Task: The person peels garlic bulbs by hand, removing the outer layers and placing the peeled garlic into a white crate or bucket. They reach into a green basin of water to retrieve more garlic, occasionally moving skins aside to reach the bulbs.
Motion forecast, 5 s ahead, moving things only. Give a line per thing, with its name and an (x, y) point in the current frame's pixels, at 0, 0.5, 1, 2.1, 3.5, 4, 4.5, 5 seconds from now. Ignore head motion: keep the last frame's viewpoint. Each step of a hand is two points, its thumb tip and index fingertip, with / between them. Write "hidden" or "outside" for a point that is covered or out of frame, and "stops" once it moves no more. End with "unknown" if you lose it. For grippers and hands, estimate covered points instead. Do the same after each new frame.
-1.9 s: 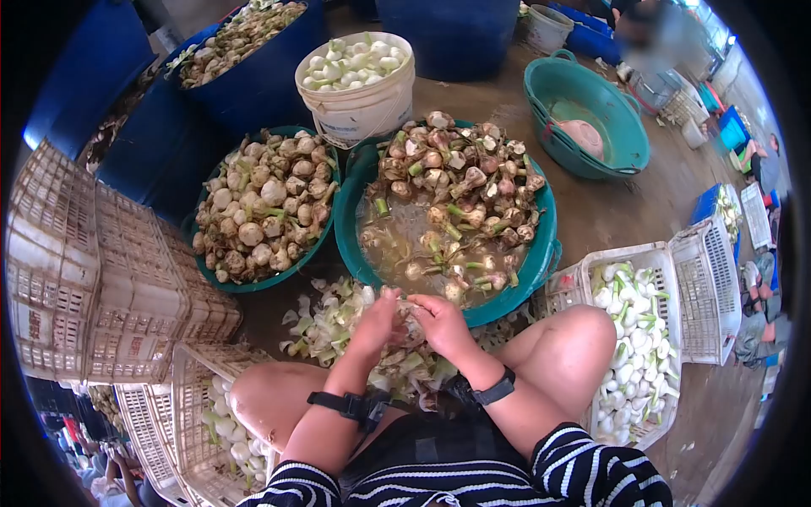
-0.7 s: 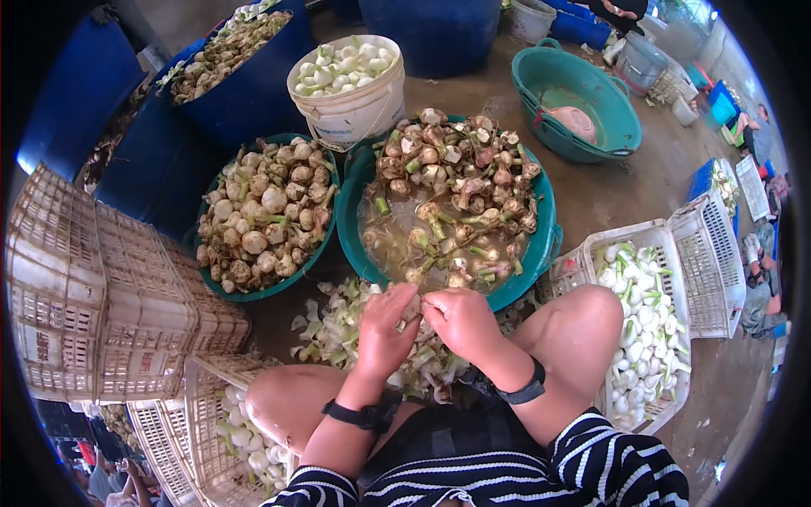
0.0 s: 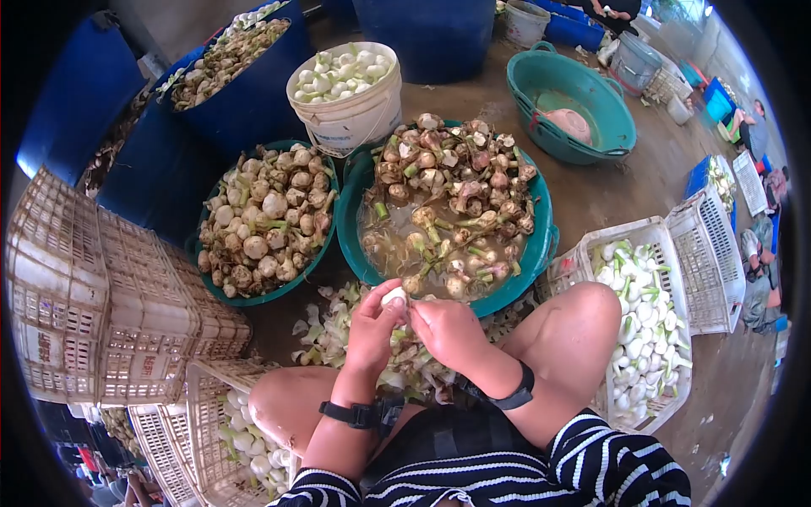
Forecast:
garlic bulb: (394, 299) (412, 303) (373, 288) hidden hidden hidden hidden hidden
garlic bulb: (412, 284) (412, 284) (412, 284) (399, 303) (427, 324) (539, 299) hidden hidden
garlic bulb: hidden hidden hidden hidden hidden hidden (413, 281) (408, 302)
left hand: (396, 295)/(399, 280) (423, 308)/(419, 292) (365, 292)/(367, 270) (396, 284)/(401, 287) (432, 337)/(433, 276) (391, 288)/(353, 256) (386, 275)/(389, 281) (392, 285)/(403, 297)
right hand: (416, 310)/(422, 312) (431, 296)/(433, 295) (440, 313)/(445, 297) (408, 312)/(416, 314) (529, 215)/(512, 215) (548, 242)/(521, 264) (425, 292)/(426, 293) (418, 321)/(423, 325)

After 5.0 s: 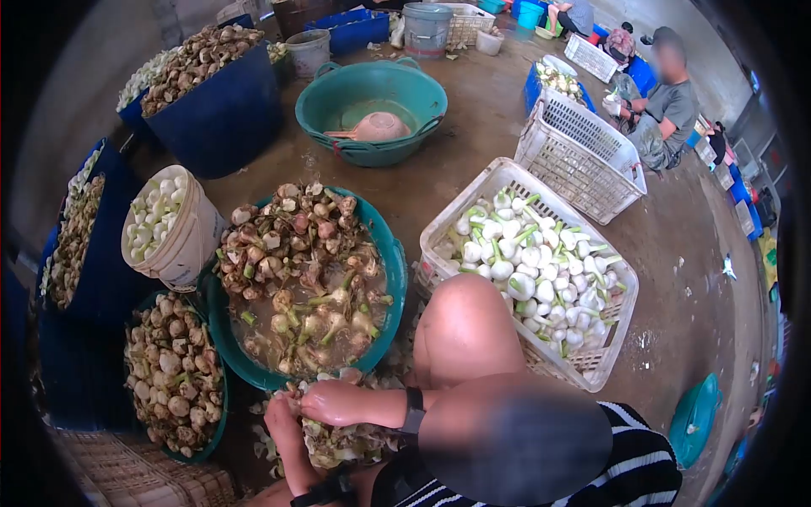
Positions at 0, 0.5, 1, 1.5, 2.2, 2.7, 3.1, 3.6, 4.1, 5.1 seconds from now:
garlic bulb: (294, 398) (298, 404) (282, 389) (318, 384) hidden hidden hidden hidden hidden hidden
garlic bulb: hidden hidden hidden hidden (272, 397) (292, 406) (289, 402) (279, 392) (213, 491) hidden
left hand: (274, 391)/(291, 393) (282, 387)/(298, 377) (271, 392)/(271, 381) (251, 398)/(268, 383) (251, 389)/(266, 379) (276, 395)/(287, 388) (278, 393)/(280, 377) (264, 397)/(260, 387) (186, 463)/(189, 458) (265, 392)/(269, 386)
right hand: (308, 411)/(317, 410) (305, 388)/(300, 386) (299, 381)/(294, 385) (312, 348)/(296, 376) (266, 381)/(261, 372) (302, 410)/(312, 408) (296, 388)/(300, 395) (300, 403)/(300, 409) (340, 388)/(334, 377) (289, 404)/(298, 403)

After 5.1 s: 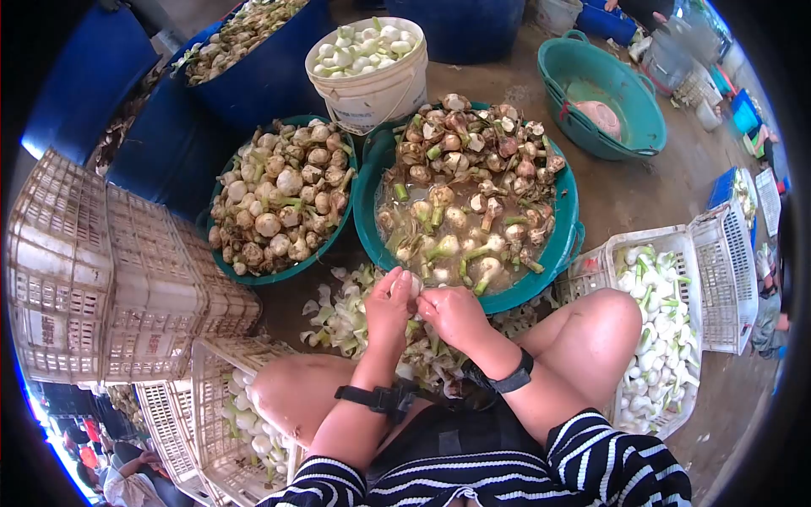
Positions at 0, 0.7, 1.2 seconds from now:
garlic bulb: (411, 288) (453, 302) (390, 272)
left hand: (402, 270)/(403, 266) (439, 313)/(448, 279) (374, 272)/(393, 263)
right hand: (421, 298)/(427, 302) (461, 276)/(451, 282) (502, 295)/(491, 294)

